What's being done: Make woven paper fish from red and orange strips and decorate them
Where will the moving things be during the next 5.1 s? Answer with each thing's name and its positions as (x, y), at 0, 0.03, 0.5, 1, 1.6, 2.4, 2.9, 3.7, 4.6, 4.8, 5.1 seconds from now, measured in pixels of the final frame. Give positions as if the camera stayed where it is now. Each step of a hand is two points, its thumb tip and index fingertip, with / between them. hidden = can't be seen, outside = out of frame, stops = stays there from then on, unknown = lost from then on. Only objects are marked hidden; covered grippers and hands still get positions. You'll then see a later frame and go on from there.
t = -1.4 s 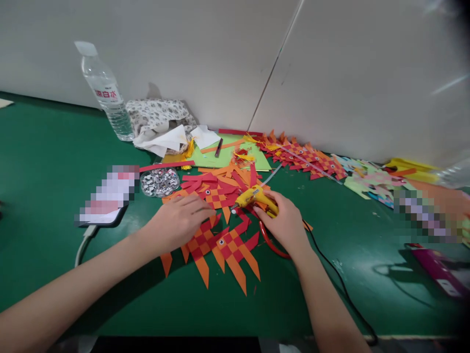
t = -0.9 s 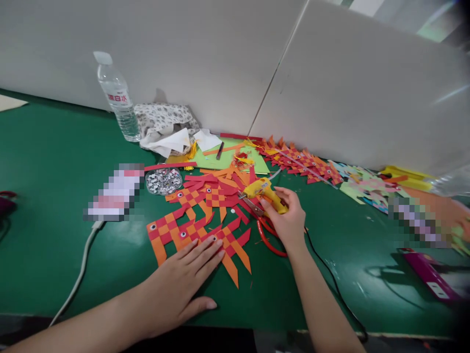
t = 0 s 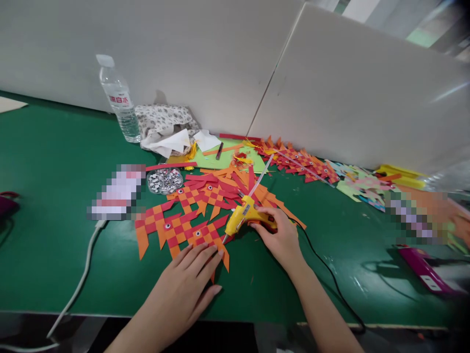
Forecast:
yellow hot glue gun: (246, 213) (246, 213) (245, 213) (247, 212) (256, 183) (260, 184) stops
woven red-orange paper fish: (214, 192) (214, 192) (214, 192) (214, 192) (214, 192) (235, 184) (244, 246) (237, 248) stops
left hand: (220, 284)/(226, 252) (220, 284)/(227, 252) (221, 283)/(226, 252) (220, 284)/(226, 252) (221, 284)/(227, 251) (221, 283)/(227, 252) (221, 283)/(227, 253) (222, 283)/(227, 251) (230, 271)/(225, 244) stops
right hand: (255, 220)/(259, 209) (255, 220)/(258, 209) (256, 219)/(259, 213) (256, 219)/(262, 211) (250, 179)/(250, 179) (235, 174)/(237, 164) (238, 247)/(231, 233) (229, 237)/(225, 243) (236, 222)/(235, 218) (241, 217)/(234, 209) (233, 231)/(225, 219)

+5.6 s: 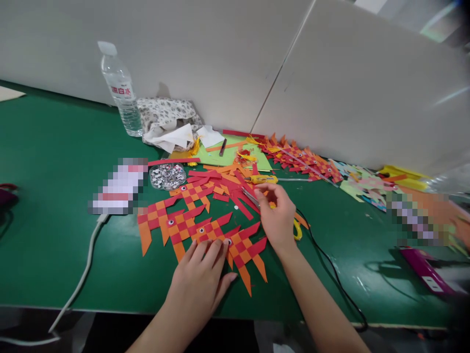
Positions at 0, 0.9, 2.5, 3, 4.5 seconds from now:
woven red-orange paper fish: (191, 194) (191, 194) hidden (230, 139) (230, 139)
right hand: (259, 189)/(257, 188) (231, 190)/(234, 195) unknown

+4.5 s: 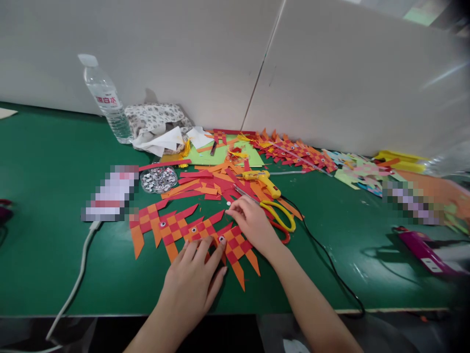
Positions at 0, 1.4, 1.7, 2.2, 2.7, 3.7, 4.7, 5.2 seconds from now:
woven red-orange paper fish: (236, 244) (235, 247) (234, 247) (234, 246) (233, 247) (236, 244) (234, 244) (228, 238)
left hand: (222, 264)/(227, 241) (223, 265)/(226, 241) (223, 265)/(227, 241) (223, 264)/(227, 241) (223, 264)/(227, 241) (158, 221)/(150, 205) (116, 244)/(140, 253) (180, 268)/(191, 234)
right hand: (230, 209)/(232, 214) (223, 229)/(226, 231) (224, 221)/(227, 226) (228, 219)/(230, 223) (223, 227)/(227, 230) (229, 247)/(234, 227) (242, 275)/(240, 268) (227, 250)/(220, 243)

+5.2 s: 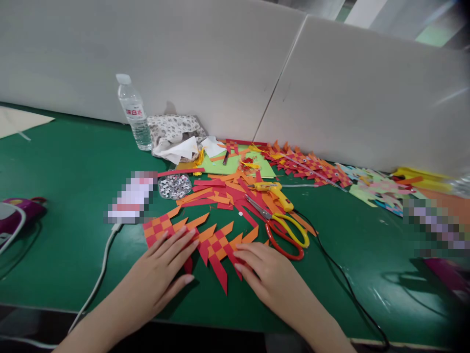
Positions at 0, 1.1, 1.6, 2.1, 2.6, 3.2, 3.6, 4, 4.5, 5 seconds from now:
woven red-orange paper fish: (242, 250) (251, 254) stops
left hand: (193, 276)/(205, 243) (184, 243)/(183, 214) (184, 243)/(181, 214) (186, 246)/(182, 215) (186, 246)/(183, 215) (187, 246)/(182, 215) (185, 246)/(181, 215) (183, 248)/(182, 214) (176, 248)/(185, 219) (205, 199)/(205, 202)
right hand: (240, 261)/(232, 254) (191, 229)/(198, 226) (196, 208)/(200, 213) (188, 216)/(192, 221) (180, 221)/(185, 227) (194, 228)/(200, 233) (259, 181)/(266, 182) (258, 191)/(253, 175) (262, 194)/(258, 186) (252, 202)/(257, 217)

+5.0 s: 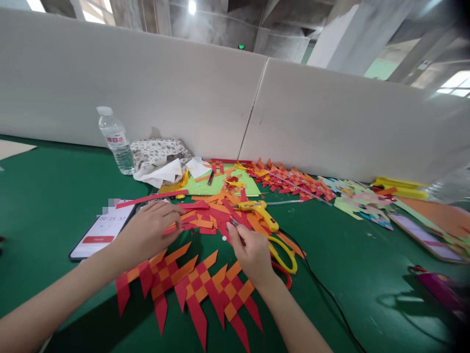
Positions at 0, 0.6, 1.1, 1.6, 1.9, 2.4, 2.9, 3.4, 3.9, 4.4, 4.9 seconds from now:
red and yellow scissors: (269, 247) (269, 247) (269, 247) (269, 247) (269, 247) (269, 247) (269, 247) (256, 239) (266, 235) (261, 236) (258, 238)
yellow tassel: hidden hidden (185, 179) (199, 191) (198, 247) (190, 265) (186, 262) (177, 263) (177, 263) (181, 262) (186, 262)
left hand: (181, 226)/(181, 229) (183, 197)/(179, 203) (190, 180)/(187, 180) (213, 179)/(209, 176) (222, 235)/(214, 231) (209, 251)/(207, 252) (208, 244)/(207, 248) (204, 237)/(199, 245) (203, 236)/(200, 245) (198, 232)/(201, 241) (197, 240)/(193, 250)
right hand: (230, 226)/(236, 242) (229, 233)/(234, 255) (224, 237)/(231, 258) (228, 231)/(229, 243) (229, 228)/(227, 233) (213, 243)/(210, 250) (239, 224)/(240, 232) (284, 263)/(274, 243) (269, 246)/(281, 250) (265, 241)/(276, 239) (269, 242)/(272, 236)

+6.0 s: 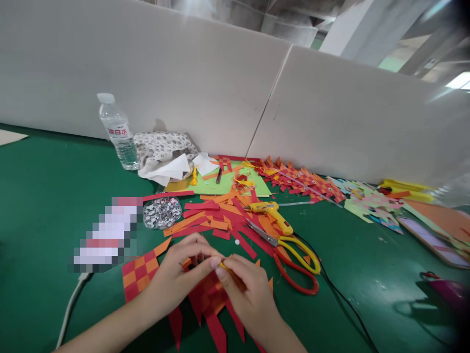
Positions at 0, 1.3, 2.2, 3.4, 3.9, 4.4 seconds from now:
yellow tassel: (222, 265) (221, 263) (219, 272) hidden (208, 225) (254, 231)
yellow tassel: hidden (247, 183) (247, 183) (210, 177) (238, 241) (259, 247)
left hand: (221, 254)/(224, 263) (211, 257)/(223, 259) (216, 266)/(216, 279) unknown
right hand: (220, 266)/(218, 278) (222, 261)/(224, 284) (222, 266)/(226, 295) (215, 176)/(218, 177) (251, 226)/(259, 227) (273, 231)/(280, 229)

